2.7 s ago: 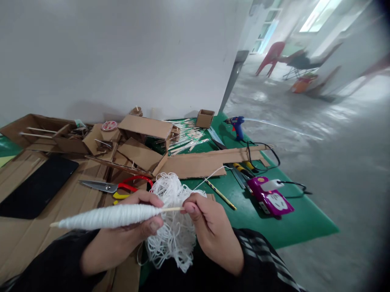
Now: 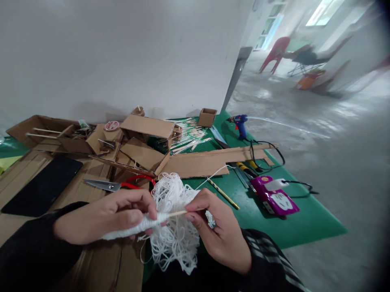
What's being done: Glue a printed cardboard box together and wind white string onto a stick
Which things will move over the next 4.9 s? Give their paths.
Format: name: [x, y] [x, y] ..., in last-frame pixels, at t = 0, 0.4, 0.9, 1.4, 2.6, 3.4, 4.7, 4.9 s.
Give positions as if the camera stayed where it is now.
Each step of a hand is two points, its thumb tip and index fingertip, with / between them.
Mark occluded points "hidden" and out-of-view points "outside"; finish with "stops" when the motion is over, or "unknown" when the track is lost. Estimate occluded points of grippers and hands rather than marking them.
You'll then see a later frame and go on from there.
wooden stick wound with white string: [135, 225] [142, 225] [149, 211] [144, 214] [138, 217] [136, 219] [138, 231] [136, 231]
left hand: [158, 215]/[158, 213] [164, 226]/[160, 228] [161, 206]/[162, 216] [163, 214]/[157, 217] [161, 219]/[154, 221] [164, 217]/[156, 227] [158, 225]/[168, 212] [148, 235]/[165, 222]
right hand: [189, 213]/[187, 212] [184, 211]/[188, 220] [169, 228]/[174, 216] [174, 216]/[174, 220] [171, 212]/[168, 218] [174, 210]/[175, 219] [171, 211]/[170, 215] [163, 227]/[166, 229]

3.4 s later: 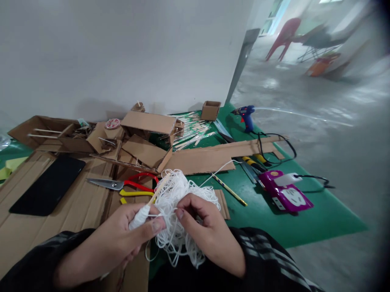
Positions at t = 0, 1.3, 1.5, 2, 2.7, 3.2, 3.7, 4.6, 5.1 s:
wooden stick wound with white string: [138, 219] [140, 231] [139, 231] [142, 234] [147, 234] [139, 235] [144, 234] [163, 225] [192, 212]
left hand: [167, 217]/[159, 227] [161, 224]/[171, 211] [151, 235]/[169, 221] [163, 237]/[172, 231] [168, 246]/[174, 209] [156, 226]/[152, 237] [153, 231]/[154, 229] [156, 221]/[159, 225] [144, 227]/[135, 245]
right hand: [177, 209]/[179, 218] [174, 210]/[173, 214] [166, 227]/[170, 228] [171, 229]/[165, 243] [176, 220]/[157, 214] [181, 223]/[161, 213] [175, 227]/[161, 228] [205, 223]/[193, 221] [231, 205]/[226, 210]

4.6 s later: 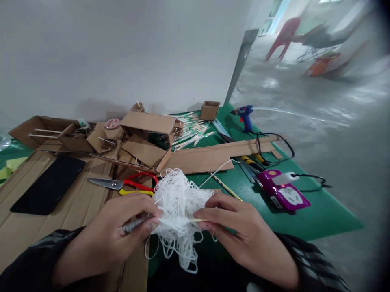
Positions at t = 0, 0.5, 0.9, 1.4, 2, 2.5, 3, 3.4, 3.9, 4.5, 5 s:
wooden stick wound with white string: [161, 223] [190, 211] [185, 192] [189, 168] [171, 176] [167, 178] [179, 191] [277, 127] [172, 187] [270, 130] [189, 169]
tangled bundle of white string: [180, 214] [180, 214] [180, 214] [180, 214] [172, 222] [169, 226] [172, 225] stops
left hand: [155, 219]/[158, 224] [143, 225]/[135, 243] [165, 227]/[165, 205] [159, 217]/[156, 212] [164, 206]/[160, 212] [161, 204]/[159, 200] [157, 198]/[160, 191] [158, 197]/[160, 195] [158, 196]/[160, 198] [159, 196]/[158, 198] [158, 197]/[160, 193]
right hand: [203, 221]/[192, 219] [228, 204]/[224, 209] [221, 197]/[216, 200] [210, 193]/[209, 201] [200, 195]/[197, 205] [201, 195]/[197, 203] [209, 206]/[207, 213] [250, 176]/[246, 186] [208, 203]/[205, 210] [250, 177]/[242, 186] [218, 183]/[218, 192]

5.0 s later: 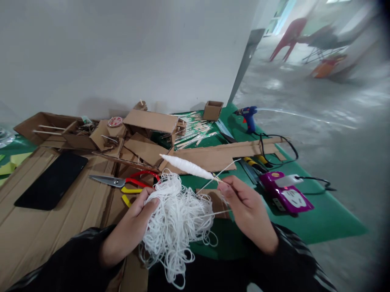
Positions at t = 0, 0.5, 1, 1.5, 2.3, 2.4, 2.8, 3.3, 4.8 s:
wooden stick wound with white string: [192, 169] [225, 143] [140, 197] [129, 216] [138, 201] [137, 201] [148, 189] [163, 205] [207, 219]
left hand: [161, 195]/[162, 192] [161, 206]/[158, 196] [167, 226]/[164, 198] [167, 224]/[164, 204] [163, 212]/[171, 216] [162, 215]/[168, 220] [167, 214]/[167, 233] [170, 227]/[168, 234] [157, 224]/[150, 222]
right hand: [221, 183]/[221, 192] [225, 183]/[225, 196] [169, 230]/[181, 219] [167, 223]/[176, 225] [172, 217]/[178, 224] [172, 215]/[177, 224] [174, 217]/[177, 217] [196, 202]/[198, 214] [238, 205]/[246, 218]

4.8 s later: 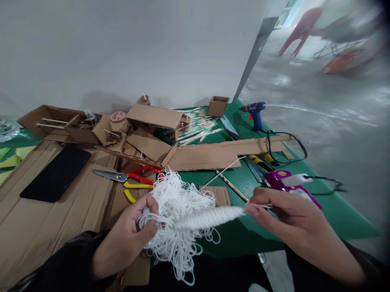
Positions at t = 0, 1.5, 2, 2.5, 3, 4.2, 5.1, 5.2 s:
wooden stick wound with white string: [212, 217] [206, 229] [213, 220] [204, 221] [198, 213] [209, 212] [196, 218] [196, 220]
left hand: [160, 220]/[153, 218] [154, 240]/[143, 221] [159, 215]/[163, 210] [158, 216]/[160, 208] [160, 214]/[159, 199] [154, 216]/[149, 200] [148, 221]/[146, 204] [148, 222]/[147, 205]
right hand: [246, 203]/[253, 217] [240, 222]/[250, 234] [253, 216]/[258, 228] [242, 215]/[246, 227] [230, 214]/[237, 226] [252, 209]/[255, 219] [232, 215]/[238, 228] [231, 216]/[238, 229]

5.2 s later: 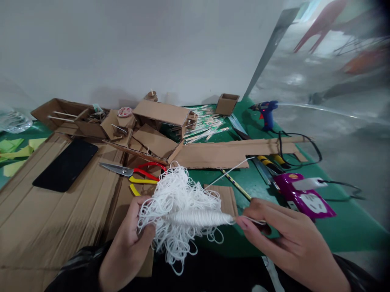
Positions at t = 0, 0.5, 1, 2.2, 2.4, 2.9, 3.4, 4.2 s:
wooden stick wound with white string: [202, 218] [200, 218] [200, 221] [184, 164] [189, 147] [184, 154] [190, 150] [182, 160]
tangled bundle of white string: [176, 213] [175, 213] [174, 213] [189, 234] [187, 232] [187, 228] [188, 228] [185, 232]
left hand: [153, 217]/[152, 201] [150, 213]/[150, 202] [141, 205]/[140, 198] [233, 178]/[239, 180] [222, 169]/[219, 182] [215, 173]/[212, 180] [211, 179]/[210, 169] [215, 170]/[215, 166]
right hand: [240, 217]/[246, 230] [232, 218]/[237, 229] [235, 219]/[240, 233] [229, 179]/[217, 187] [221, 181]/[211, 196] [217, 181]/[210, 181] [214, 183]/[205, 185] [211, 210]/[207, 218]

